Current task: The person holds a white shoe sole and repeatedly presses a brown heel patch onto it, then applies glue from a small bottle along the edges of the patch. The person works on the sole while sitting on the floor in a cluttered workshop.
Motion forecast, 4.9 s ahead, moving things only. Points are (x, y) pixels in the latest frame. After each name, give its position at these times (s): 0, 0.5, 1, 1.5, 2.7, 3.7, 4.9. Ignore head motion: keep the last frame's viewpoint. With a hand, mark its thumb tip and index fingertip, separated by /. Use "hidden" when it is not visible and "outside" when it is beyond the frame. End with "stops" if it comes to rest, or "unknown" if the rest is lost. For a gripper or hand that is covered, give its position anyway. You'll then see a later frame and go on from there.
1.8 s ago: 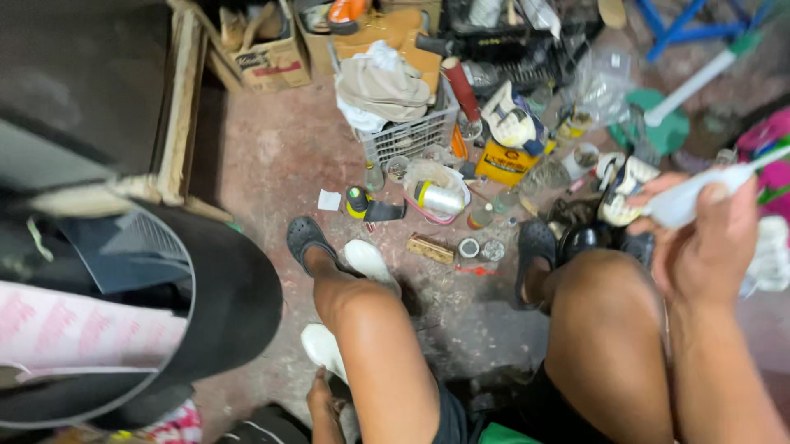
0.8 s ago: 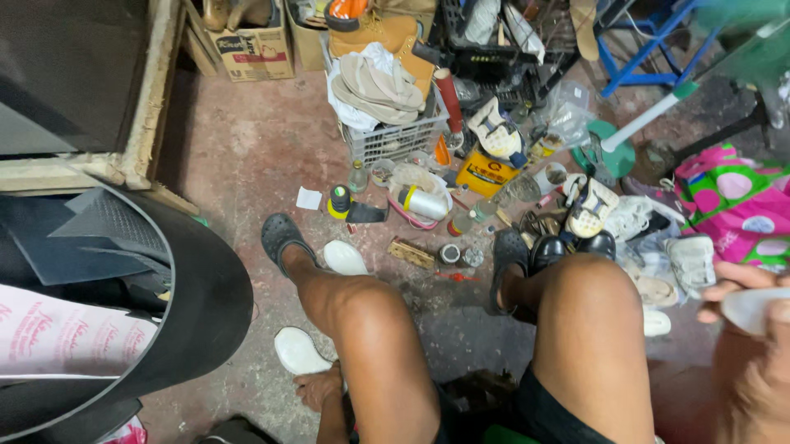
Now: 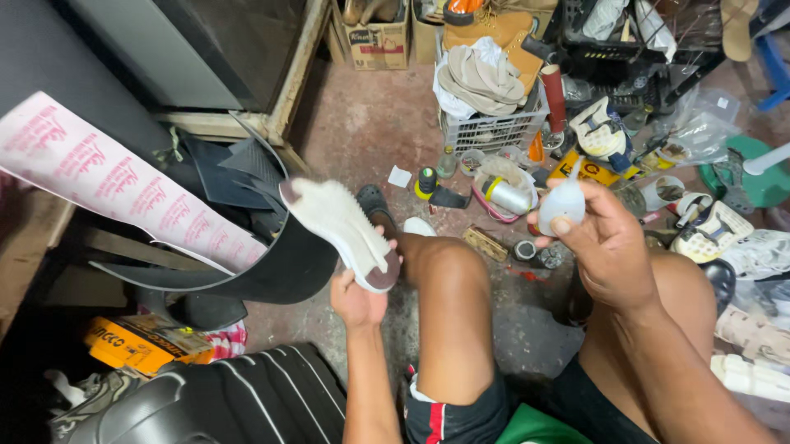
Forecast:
white shoe sole with brown patches: (342, 228) (404, 149) (433, 172) (450, 173) (452, 174) (397, 165) (379, 173)
small translucent glue bottle: (563, 205) (576, 181) (558, 210) (549, 220) (537, 221) (513, 206) (487, 201)
left hand: (349, 267)/(364, 231) (389, 196)/(441, 149) (421, 195)/(474, 175) (434, 196)/(486, 185) (441, 196)/(487, 185) (399, 189)/(436, 157) (389, 202)/(413, 165)
right hand: (557, 219)/(556, 185) (573, 201)/(590, 164) (562, 224)/(569, 190) (545, 238)/(555, 201) (541, 239)/(539, 207) (493, 218)/(505, 197) (456, 218)/(472, 203)

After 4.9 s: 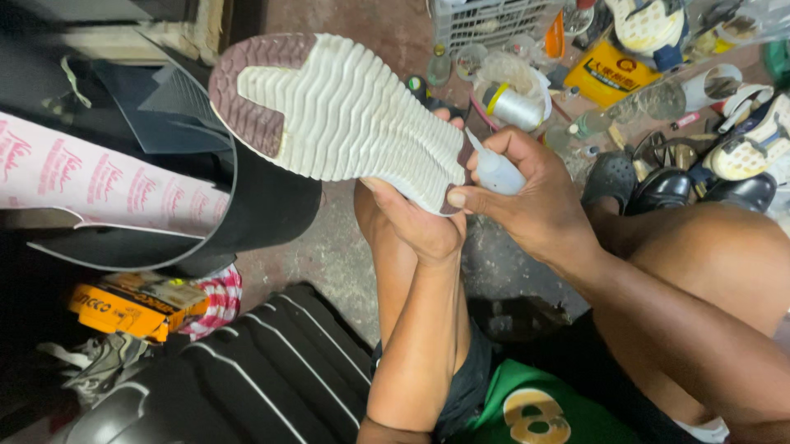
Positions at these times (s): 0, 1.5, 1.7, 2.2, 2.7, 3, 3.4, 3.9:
white shoe sole with brown patches: (346, 121) (366, 110) (386, 110) (412, 106) stops
small translucent glue bottle: (496, 170) (527, 161) (574, 159) (597, 183) (590, 183) stops
left hand: (357, 179)/(390, 112) (351, 151)/(416, 112) (373, 150)/(438, 120) (391, 154)/(464, 132) stops
right hand: (452, 197)/(475, 173) (510, 180)/(511, 146) (560, 180)/(562, 138) (595, 197)/(602, 162) (584, 196)/(594, 166) (584, 196)/(592, 168) stops

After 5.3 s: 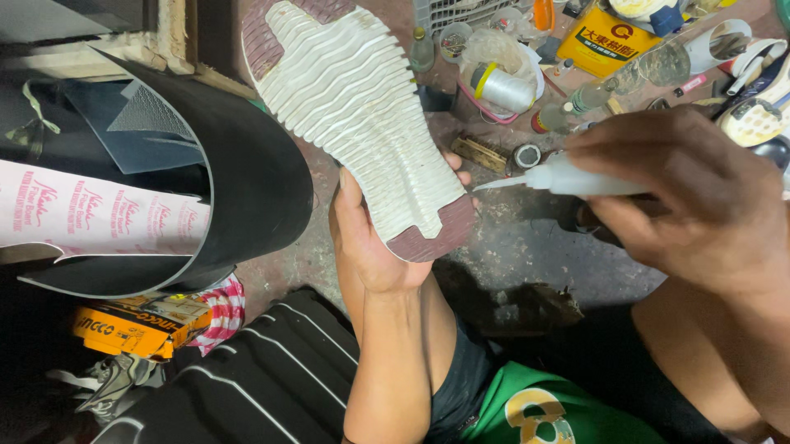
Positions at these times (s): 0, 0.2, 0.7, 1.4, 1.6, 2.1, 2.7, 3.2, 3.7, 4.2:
white shoe sole with brown patches: (360, 123) (356, 120) (328, 133) (296, 142) (290, 148) (267, 155) (283, 142) (277, 141) (304, 137) (291, 138)
small translucent glue bottle: (583, 176) (615, 155) (475, 163) (455, 150) (443, 150) (428, 156) (433, 142) (454, 165) (488, 157) (516, 231)
left hand: (341, 172)/(414, 134) (335, 168)/(405, 125) (316, 184)/(383, 119) (308, 205)/(364, 131) (299, 208)/(348, 129) (285, 224)/(336, 135) (291, 207)/(341, 130) (292, 209)/(323, 126) (300, 183)/(342, 125) (293, 199)/(343, 142)
right hand: (585, 188)/(590, 156) (588, 185)/(602, 136) (468, 191)/(464, 146) (442, 178)/(443, 134) (431, 174)/(430, 134) (405, 191)/(415, 135) (419, 162)/(422, 136) (422, 193)/(435, 132) (476, 179)/(473, 141) (495, 249)/(510, 207)

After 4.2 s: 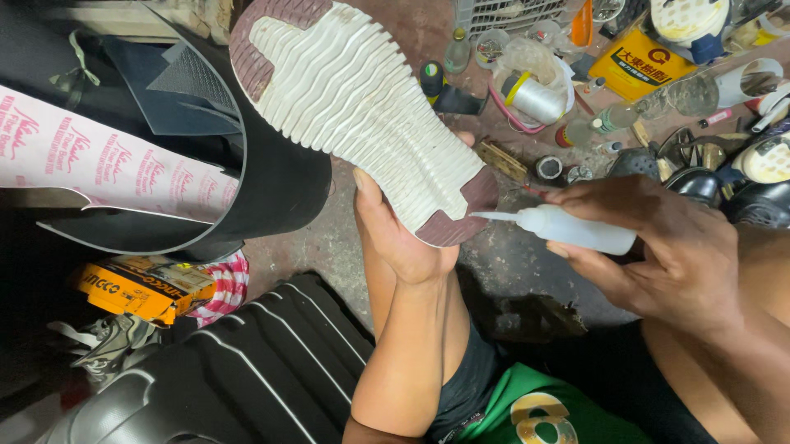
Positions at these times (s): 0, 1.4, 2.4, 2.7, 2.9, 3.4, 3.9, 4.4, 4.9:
right hand: (549, 244)/(574, 203) (560, 249)/(572, 207) (565, 246)/(575, 204) (567, 247)/(576, 206) (567, 247)/(576, 207) (570, 247)/(575, 210) (572, 241)/(590, 201) stops

